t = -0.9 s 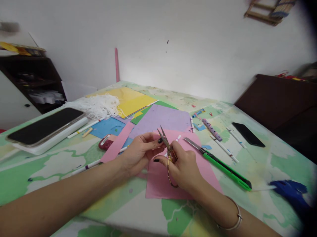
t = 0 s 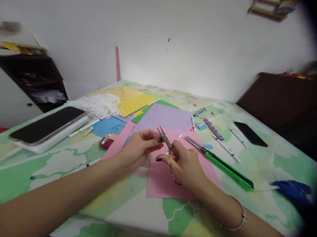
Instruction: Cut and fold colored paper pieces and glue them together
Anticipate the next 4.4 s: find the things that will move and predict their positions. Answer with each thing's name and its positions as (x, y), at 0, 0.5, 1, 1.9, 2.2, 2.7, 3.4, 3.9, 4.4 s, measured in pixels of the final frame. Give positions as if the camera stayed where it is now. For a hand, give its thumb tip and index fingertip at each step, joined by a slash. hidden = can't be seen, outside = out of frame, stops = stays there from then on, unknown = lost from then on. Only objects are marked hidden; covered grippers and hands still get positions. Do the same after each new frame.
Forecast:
small folded pink paper piece: (162, 138) (161, 138) (160, 137) (160, 138) (160, 138) (162, 142) stops
left hand: (166, 140)/(160, 140) (164, 141)/(159, 140) (163, 141)/(158, 141) (163, 142)/(158, 141) (163, 141)/(159, 141) (164, 144)/(164, 141) (165, 149)/(167, 146) stops

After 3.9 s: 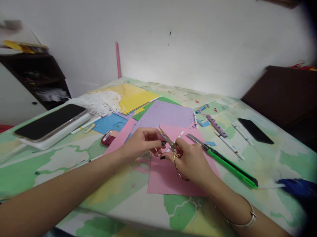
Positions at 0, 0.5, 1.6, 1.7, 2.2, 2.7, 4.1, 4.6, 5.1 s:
gold-handled scissors: (174, 147) (174, 147) (174, 148) (174, 148) (175, 148) (175, 148) (176, 147) (177, 147) (186, 138)
small folded pink paper piece: (164, 141) (163, 141) (161, 141) (161, 141) (160, 142) (160, 142) (167, 156) (168, 154) (169, 142)
left hand: (165, 145)/(168, 143) (165, 145)/(168, 143) (160, 145)/(164, 145) (160, 146)/(163, 145) (159, 146)/(162, 146) (159, 147)/(162, 146) (166, 158)/(161, 159) (167, 156)/(165, 157) (168, 143)/(165, 147)
right hand: (162, 153)/(176, 154) (163, 151)/(177, 154) (164, 153)/(179, 156) (164, 153)/(179, 156) (164, 154)/(178, 156) (164, 155)/(178, 156) (171, 153)/(171, 155) (172, 156)/(174, 153) (175, 146)/(181, 143)

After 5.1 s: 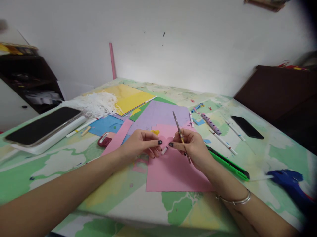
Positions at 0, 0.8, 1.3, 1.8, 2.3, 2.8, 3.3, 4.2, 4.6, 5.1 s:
gold-handled scissors: (181, 137) (181, 137) (179, 139) (182, 136) (180, 138) (181, 138) (177, 140) (173, 147) stops
small folded pink paper piece: (165, 142) (165, 141) (165, 143) (165, 141) (165, 143) (163, 142) (164, 146) (162, 134) stops
left hand: (164, 142)/(162, 146) (161, 142)/(159, 144) (165, 145)/(164, 143) (163, 142)/(162, 143) (165, 146)/(165, 146) (164, 146)/(165, 146) (166, 149)/(165, 150) (164, 135)/(162, 136) stops
right hand: (171, 144)/(176, 141) (171, 143)/(175, 141) (169, 145)/(173, 142) (169, 141)/(174, 141) (167, 142)/(172, 142) (168, 142)/(174, 140) (166, 146)/(172, 142) (161, 150)/(176, 153) stops

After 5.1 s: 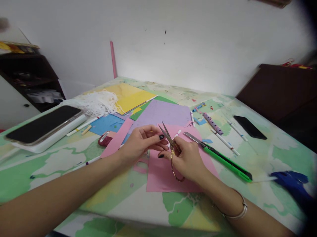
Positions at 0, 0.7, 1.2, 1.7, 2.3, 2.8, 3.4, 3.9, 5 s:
small folded pink paper piece: (164, 135) (163, 135) (162, 135) (160, 135) (159, 135) (158, 135) (158, 136) stops
left hand: (165, 135)/(163, 137) (165, 136)/(163, 137) (163, 136)/(161, 136) (161, 136)/(160, 136) (161, 137)/(161, 136) (158, 137)/(160, 135) (157, 137)/(160, 136) (159, 140)/(161, 139) (159, 140)/(161, 138)

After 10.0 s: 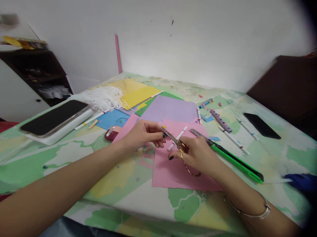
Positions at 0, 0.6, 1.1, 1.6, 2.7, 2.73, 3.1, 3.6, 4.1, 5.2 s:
gold-handled scissors: (179, 144) (179, 144) (180, 144) (180, 144) (180, 145) (180, 145) (181, 146) (189, 137) (187, 137) (184, 134)
small folded pink paper piece: (166, 134) (165, 134) (164, 135) (164, 135) (163, 135) (163, 135) (163, 135) (165, 133) (168, 131) (174, 137)
left hand: (165, 136)/(167, 136) (165, 137)/(166, 137) (164, 137)/(165, 137) (163, 138)/(165, 138) (162, 138)/(162, 137) (162, 138)/(162, 137) (162, 138)/(162, 137) (165, 134)/(165, 133) (168, 132)/(166, 132) (174, 136)/(173, 137)
right hand: (169, 153)/(184, 155) (169, 154)/(184, 155) (170, 154)/(185, 155) (170, 154)/(186, 155) (171, 156)/(187, 154) (171, 156)/(188, 155) (172, 155)/(188, 155) (182, 142)/(191, 144) (189, 142)/(186, 144) (178, 135)/(178, 139)

